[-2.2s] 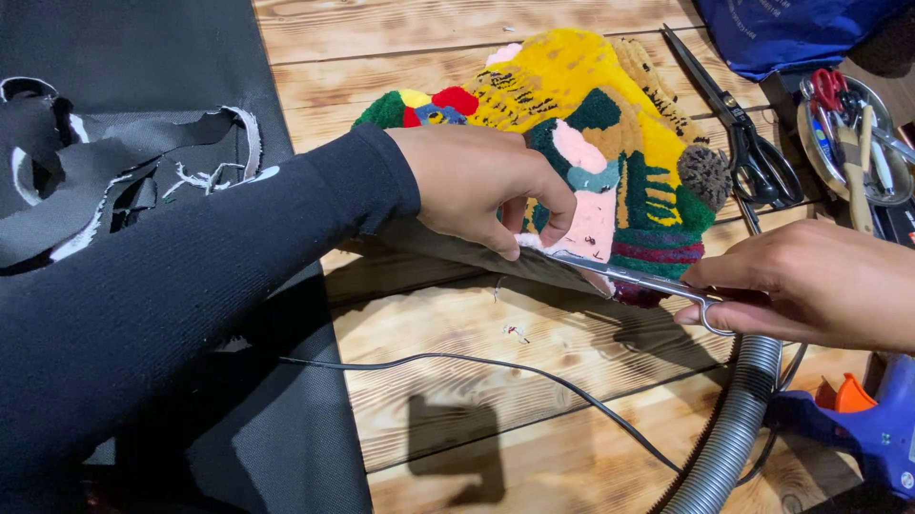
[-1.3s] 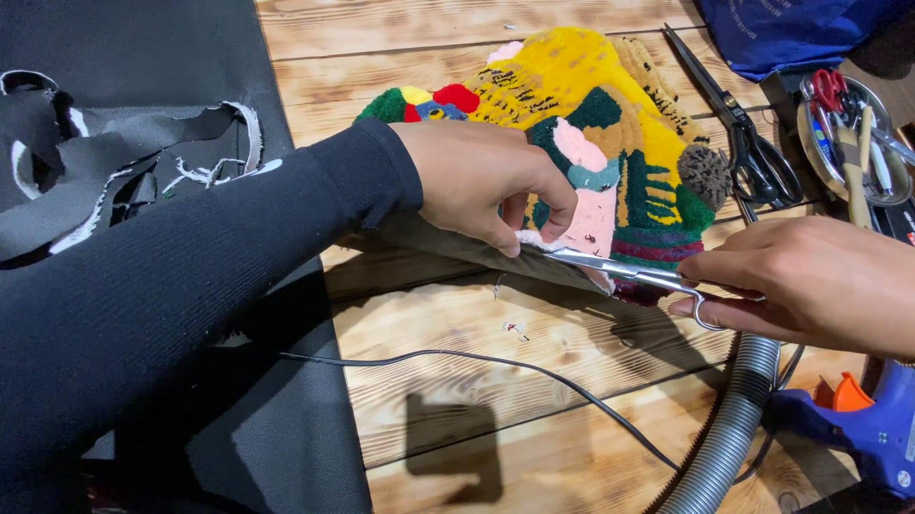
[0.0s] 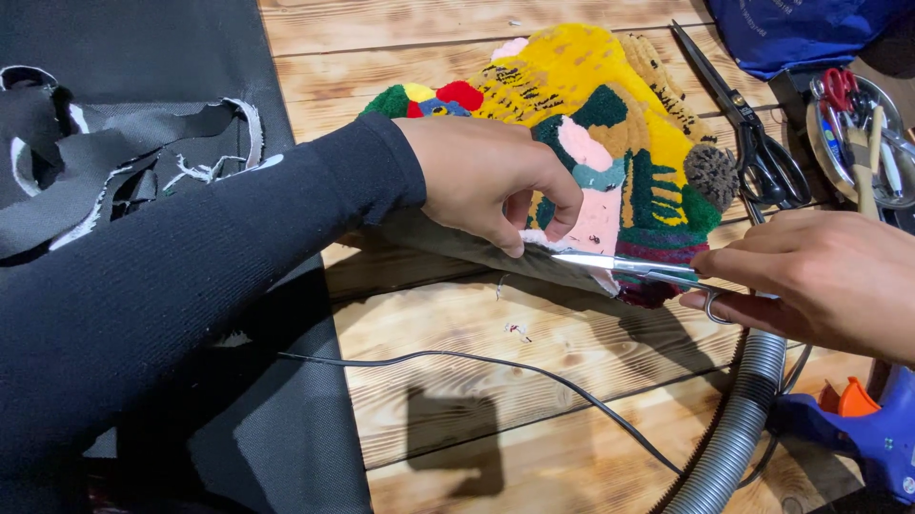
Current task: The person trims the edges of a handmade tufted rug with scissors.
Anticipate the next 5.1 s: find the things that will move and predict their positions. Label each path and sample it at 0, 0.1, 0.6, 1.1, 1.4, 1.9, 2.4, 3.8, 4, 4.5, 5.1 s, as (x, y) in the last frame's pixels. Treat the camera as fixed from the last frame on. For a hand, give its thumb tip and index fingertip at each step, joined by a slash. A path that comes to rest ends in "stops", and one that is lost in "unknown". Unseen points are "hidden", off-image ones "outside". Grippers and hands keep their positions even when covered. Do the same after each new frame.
right hand: (709, 313)/(697, 269) (720, 306)/(696, 265) (712, 316)/(696, 270) (700, 322)/(686, 283) (702, 319)/(688, 281) (693, 320)/(687, 281) (704, 312)/(695, 282) (707, 314)/(690, 281) (698, 328)/(693, 286) (701, 324)/(701, 287) (712, 317)/(685, 282)

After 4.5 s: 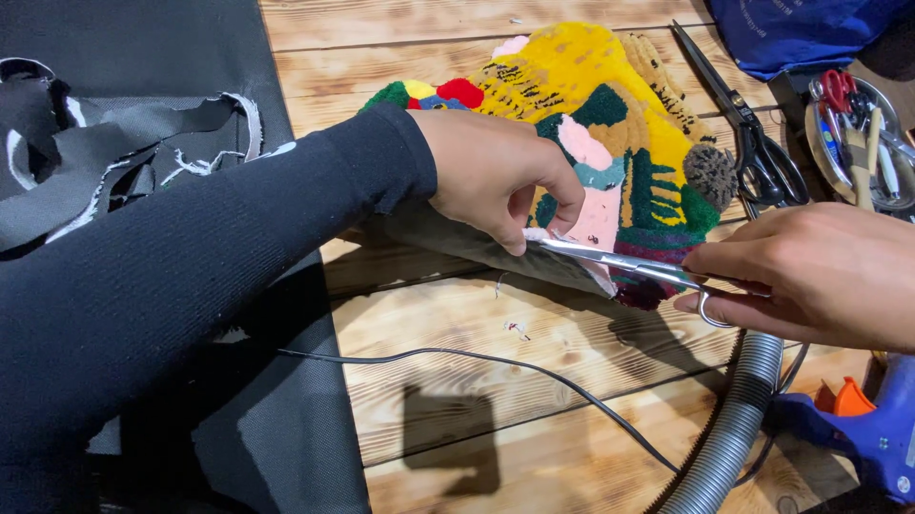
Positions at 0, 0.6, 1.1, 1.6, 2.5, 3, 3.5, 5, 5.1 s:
right hand: (699, 324)/(700, 286) (710, 317)/(684, 281) (708, 322)/(700, 285) (719, 327)/(701, 281) (720, 310)/(692, 278) (718, 325)/(707, 290) (708, 328)/(699, 286) (723, 306)/(707, 282) (719, 304)/(702, 282)

